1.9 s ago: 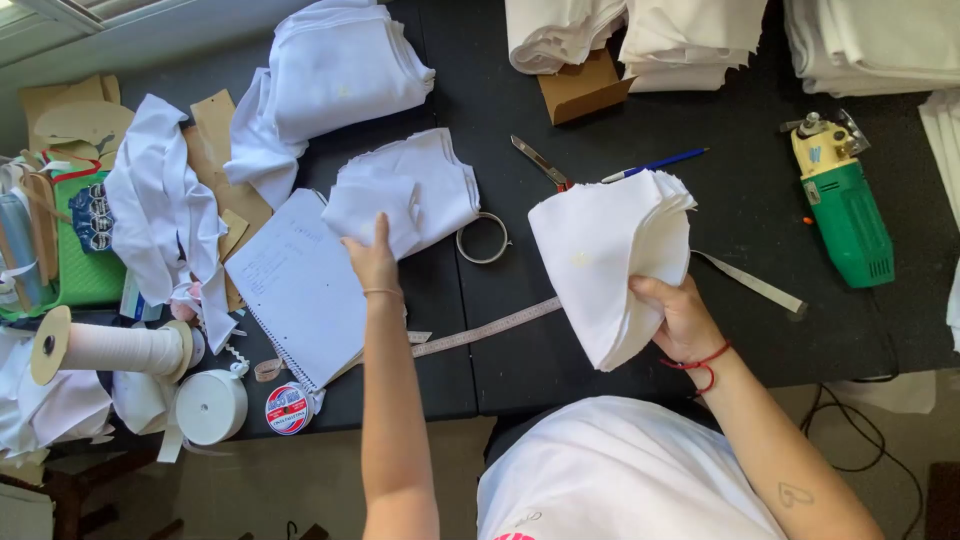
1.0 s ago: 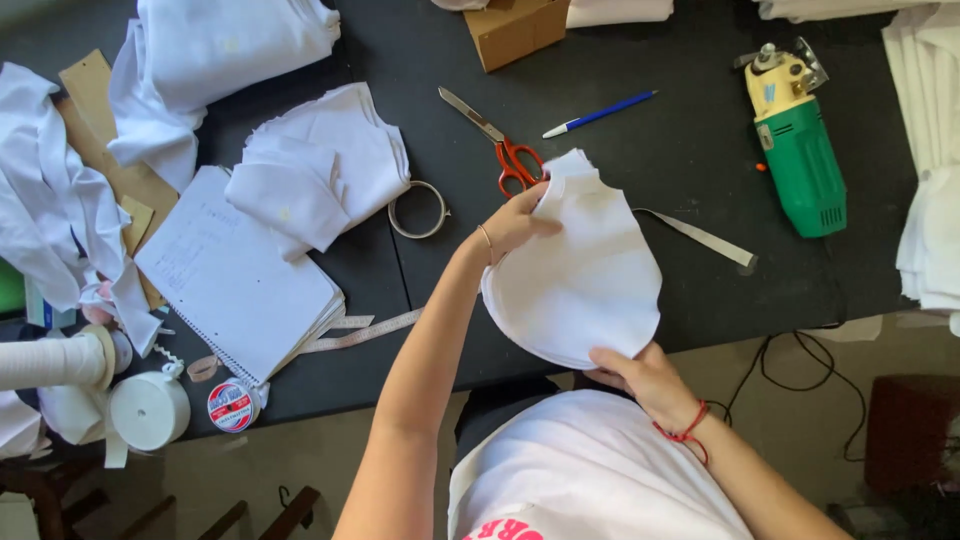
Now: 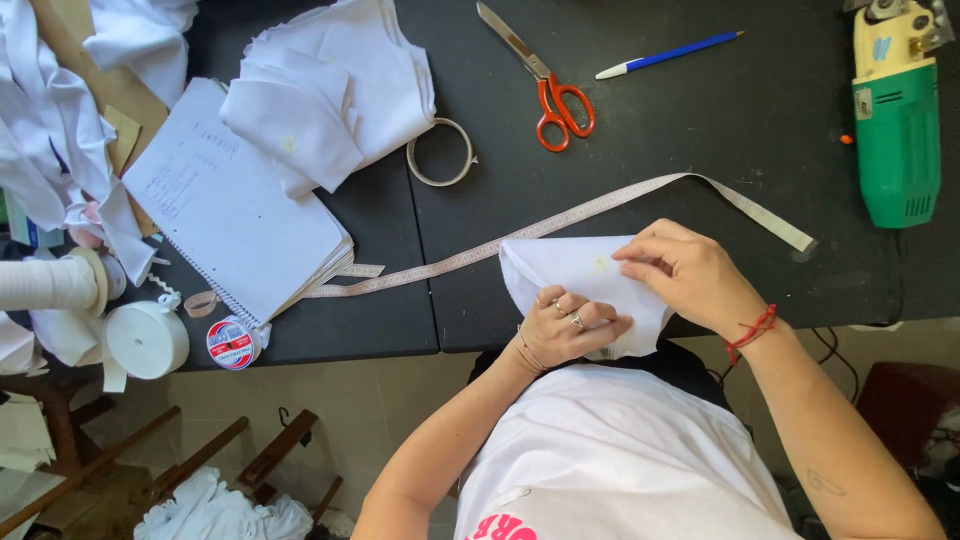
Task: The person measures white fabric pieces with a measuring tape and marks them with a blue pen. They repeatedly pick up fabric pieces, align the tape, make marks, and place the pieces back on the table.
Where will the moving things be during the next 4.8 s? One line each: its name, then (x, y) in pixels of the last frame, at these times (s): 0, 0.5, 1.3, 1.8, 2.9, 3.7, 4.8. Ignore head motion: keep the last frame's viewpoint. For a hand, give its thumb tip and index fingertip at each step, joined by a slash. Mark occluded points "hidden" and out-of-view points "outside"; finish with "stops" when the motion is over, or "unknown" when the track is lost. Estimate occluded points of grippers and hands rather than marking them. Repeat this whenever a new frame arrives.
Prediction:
stack of rounded white fabric pieces: (582, 280) (579, 282) (593, 236) stops
rounded white fabric piece: hidden hidden (613, 238) (613, 238) (609, 241) (606, 240) (870, 343)
left hand: (625, 317)/(617, 324) (622, 313)/(611, 322) (602, 135)/(591, 93) (597, 191)/(583, 173) (534, 217)/(530, 219) (535, 208)/(526, 218) (738, 368)/(737, 352)
right hand: (624, 269)/(621, 262) (601, 267)/(604, 262) (802, 176)/(815, 171) (613, 134)/(627, 121) (621, 126)/(623, 91) (649, 120)/(647, 93) unknown

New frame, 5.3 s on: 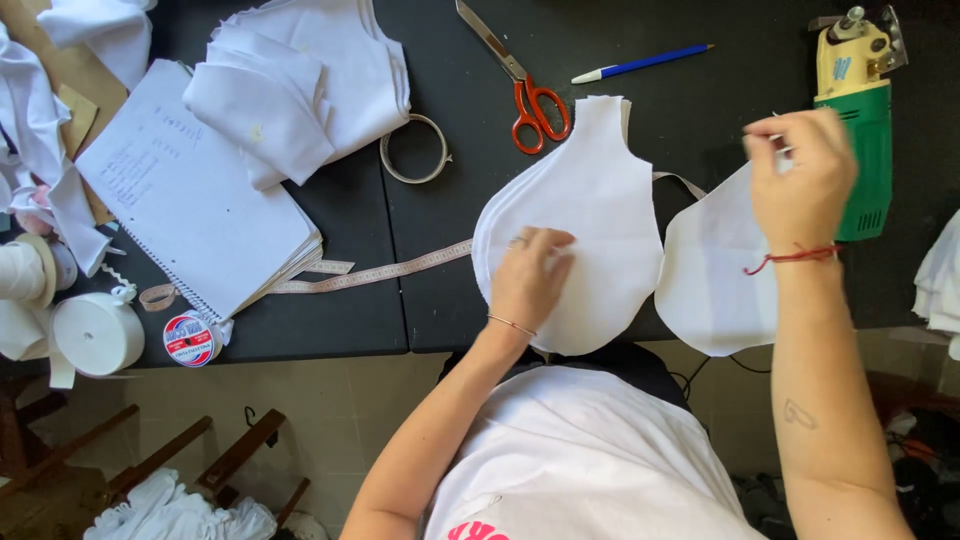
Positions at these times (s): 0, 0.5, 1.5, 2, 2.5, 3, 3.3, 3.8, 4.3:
rounded white fabric piece: (579, 237) (576, 241) (469, 350) (370, 282) stops
masking tape roll: (414, 148) (414, 148) (414, 148) (414, 148) (428, 157) (545, 298) (550, 308) (550, 285) (492, 254)
blue pen with white cap: (642, 63) (642, 63) (642, 63) (642, 63) (659, 11) (686, 270) (686, 280) (732, 332) (577, 331)
left hand: (567, 261)/(570, 245) (511, 238)/(494, 218) (366, 389)/(384, 402) (343, 272)/(346, 264) (441, 182)/(427, 189) (529, 319)/(532, 329) (533, 332)/(536, 341) (529, 320)/(540, 319) (524, 279)/(524, 262)
right hand: (756, 136)/(751, 134) (640, 173)/(644, 172) (489, 315)/(493, 306) (430, 172)/(441, 176) (687, 61)/(693, 59) (538, 266)/(577, 309) (537, 276)/(570, 321) (596, 272)/(598, 279) (544, 268)/(549, 272)

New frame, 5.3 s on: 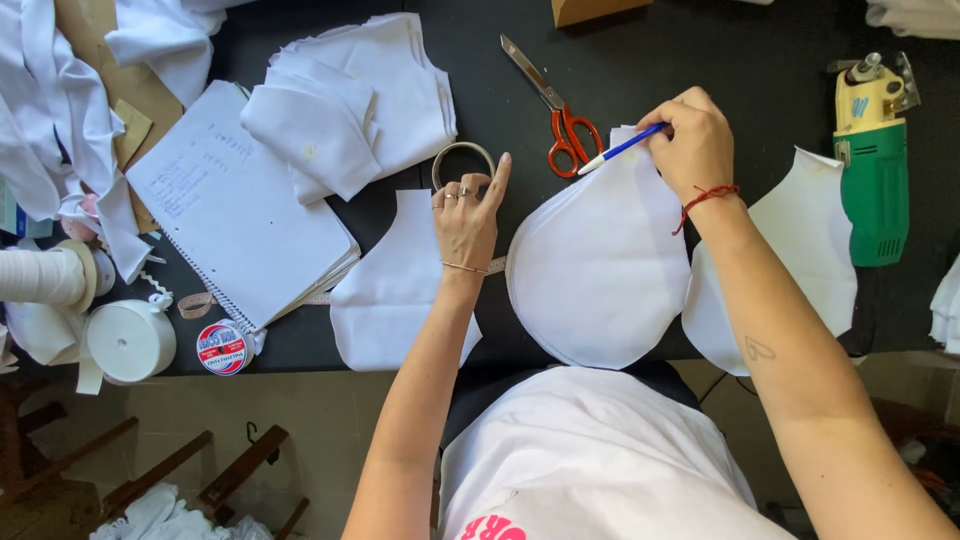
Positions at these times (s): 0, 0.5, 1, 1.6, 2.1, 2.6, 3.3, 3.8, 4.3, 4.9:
rounded white fabric piece: (605, 258) (605, 258) (608, 263) (887, 424) (779, 274) stops
rounded white fabric piece: hidden hidden hidden (639, 253) (639, 253) (613, 258) (611, 256) (548, 318) (385, 353) (402, 292)
blue pen with white cap: (624, 147) (628, 163) (676, 202) (816, 192) (945, 183) (636, 167) (648, 232) (610, 253) (417, 349) (614, 201)
left hand: (469, 190)/(504, 158) (508, 190)/(527, 168) (580, 225)/(574, 172) (769, 408)/(783, 406) (622, 249)/(634, 236) (558, 226)/(550, 224) (576, 278)/(612, 263) (490, 377)/(527, 369) (321, 367)/(328, 331) (481, 221)/(463, 198)
right hand: (651, 134)/(642, 129) (653, 133)/(647, 136) (664, 151)/(666, 161) unknown

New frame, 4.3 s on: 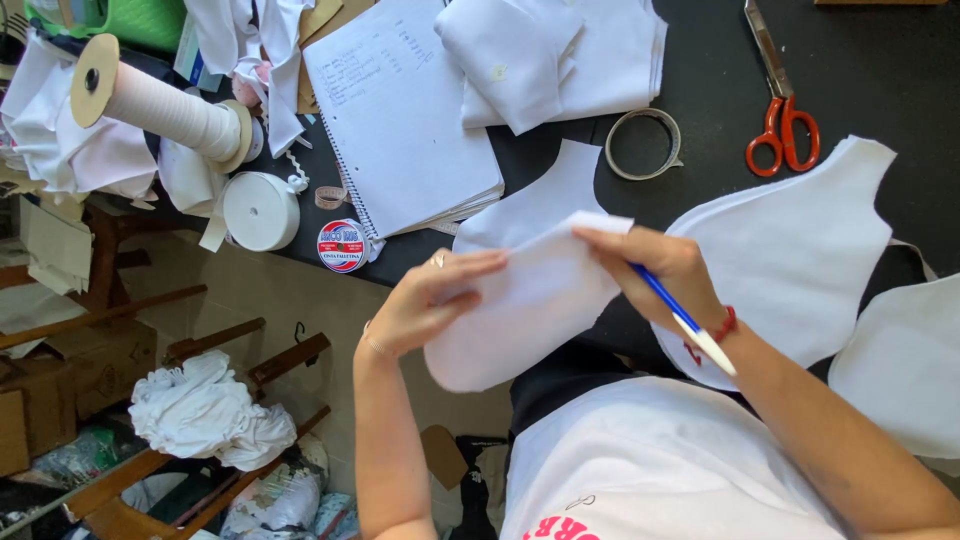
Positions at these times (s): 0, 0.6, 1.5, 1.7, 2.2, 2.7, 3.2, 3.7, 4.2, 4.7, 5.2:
rounded white fabric piece: (518, 305) (532, 251) stops
rounded white fabric piece: (783, 258) (783, 258) (783, 258) (783, 258) (783, 258) (783, 258) (783, 258) (778, 280) (786, 282) outside outside
masking tape roll: (642, 144) (648, 150) (804, 306) (809, 311) (786, 268) (735, 234) (658, 138) (678, 151) stops
blue pen with white cap: (675, 312) (934, 228) outside outside (921, 353) (871, 333) (862, 185) (867, 185) (902, 226) outside outside
left hand: (479, 298)/(503, 265) (656, 202)/(654, 170) (816, 301)/(808, 317) (823, 302)/(816, 320) (811, 278)/(800, 286) (792, 248)/(798, 244) (697, 179)/(728, 150) (746, 216)/(739, 208) (766, 226)/(756, 212) (861, 446)/outside (898, 345)/(939, 302)
right hand: (597, 252)/(579, 233) (951, 185)/(823, 190) (915, 238)/(905, 296) (920, 245)/(915, 304) (861, 267)/(870, 251) (847, 249)/(845, 256) (837, 183)/(908, 171) (903, 156)/(899, 160) (937, 170)/(944, 180) outside outside

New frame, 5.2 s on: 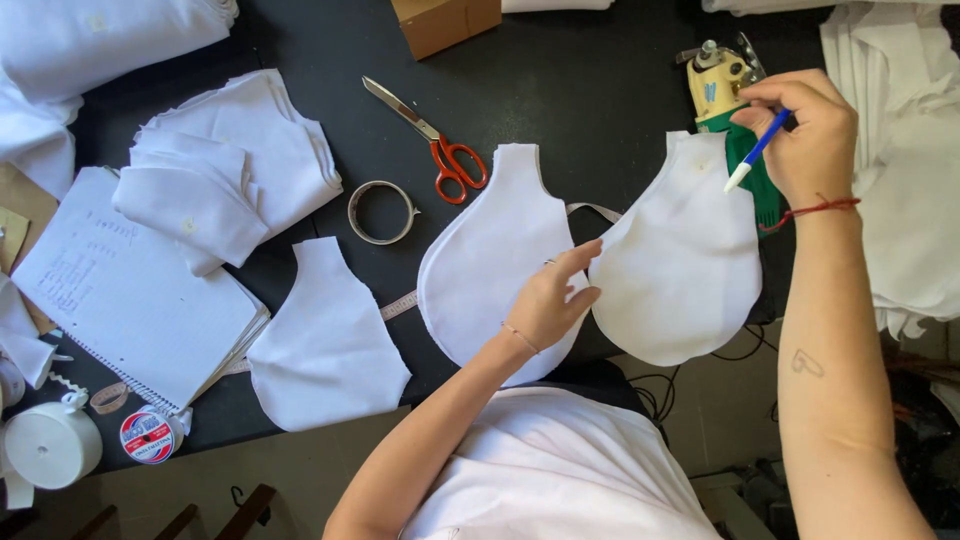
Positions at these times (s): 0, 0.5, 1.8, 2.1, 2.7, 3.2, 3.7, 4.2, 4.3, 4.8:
rounded white fabric piece: (502, 267) (510, 272) (417, 432) (319, 365) (319, 346) stops
masking tape roll: (381, 213) (381, 213) (381, 213) (381, 213) (377, 214) (465, 333) (474, 347) (465, 313) (459, 309) (393, 264)
blue pen with white cap: (758, 148) (532, 153) (454, 403) (296, 276) (525, 242) (559, 271) (572, 278) (554, 362) (532, 365) (532, 353)
left hand: (592, 292)/(600, 246) (466, 252)/(447, 238) (328, 487)/(331, 484) (252, 419)/(256, 430) (401, 243)/(378, 239) (452, 345)/(454, 354) (465, 354)/(466, 365) (460, 323)/(466, 330) (461, 319)/(464, 327) (398, 267)/(401, 263)
right hand: (731, 106)/(742, 96) (530, 161)/(523, 144) (459, 421)/(445, 412) (300, 294)/(302, 289) (509, 248)/(517, 231) (449, 293)/(485, 324) (462, 302)/(494, 332) (473, 310)/(470, 296) (467, 312)/(467, 307) (477, 295)/(483, 300)

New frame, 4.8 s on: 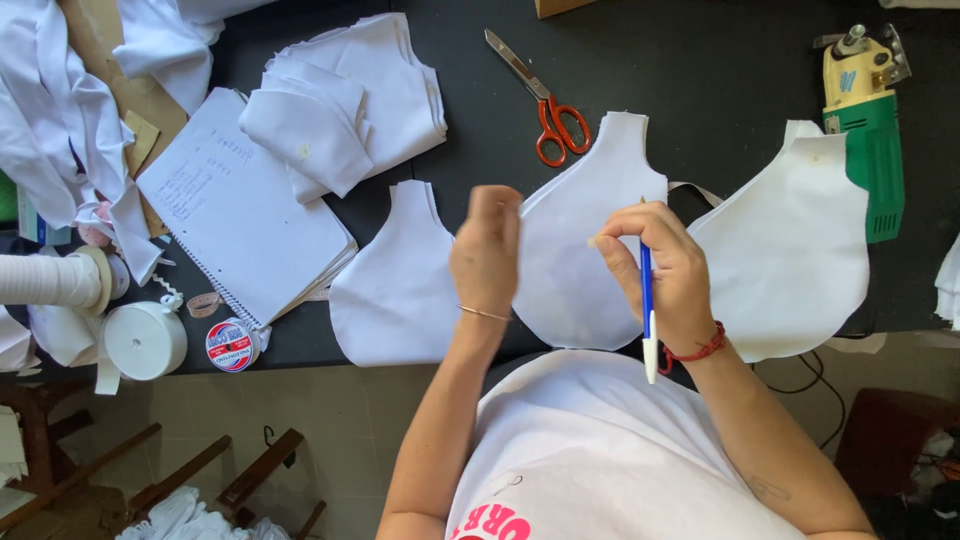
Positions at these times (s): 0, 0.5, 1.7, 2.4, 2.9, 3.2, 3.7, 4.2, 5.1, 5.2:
rounded white fabric piece: (588, 237) (588, 237) (882, 403) (776, 261) stops
masking tape roll: (499, 204) (449, 170) (459, 175) (459, 175) (556, 251) (594, 285) (589, 302) (576, 274) (451, 162) (457, 162)
blue pen with white cap: (646, 297) (628, 145) hidden (864, 183) (729, 193) (715, 229) (709, 247) (667, 327) (684, 187) (653, 175)
left hand: (508, 208)/(512, 204) (492, 198)/(496, 179) (758, 396)/(789, 386) (490, 222)/(484, 207) (559, 256)/(550, 262) (586, 287)/(582, 296) (585, 302)/(581, 314) (571, 285)/(573, 289) (462, 175)/(480, 146) (458, 186)/(488, 151)
right hand: (598, 234)/(602, 240) (613, 159)/(646, 127) outside (874, 158)/(761, 175) (637, 219)/(635, 230) (597, 241)/(628, 273) (593, 248)/(617, 284) (599, 265)/(592, 255) (660, 133)/(674, 82) (641, 131)/(662, 59)

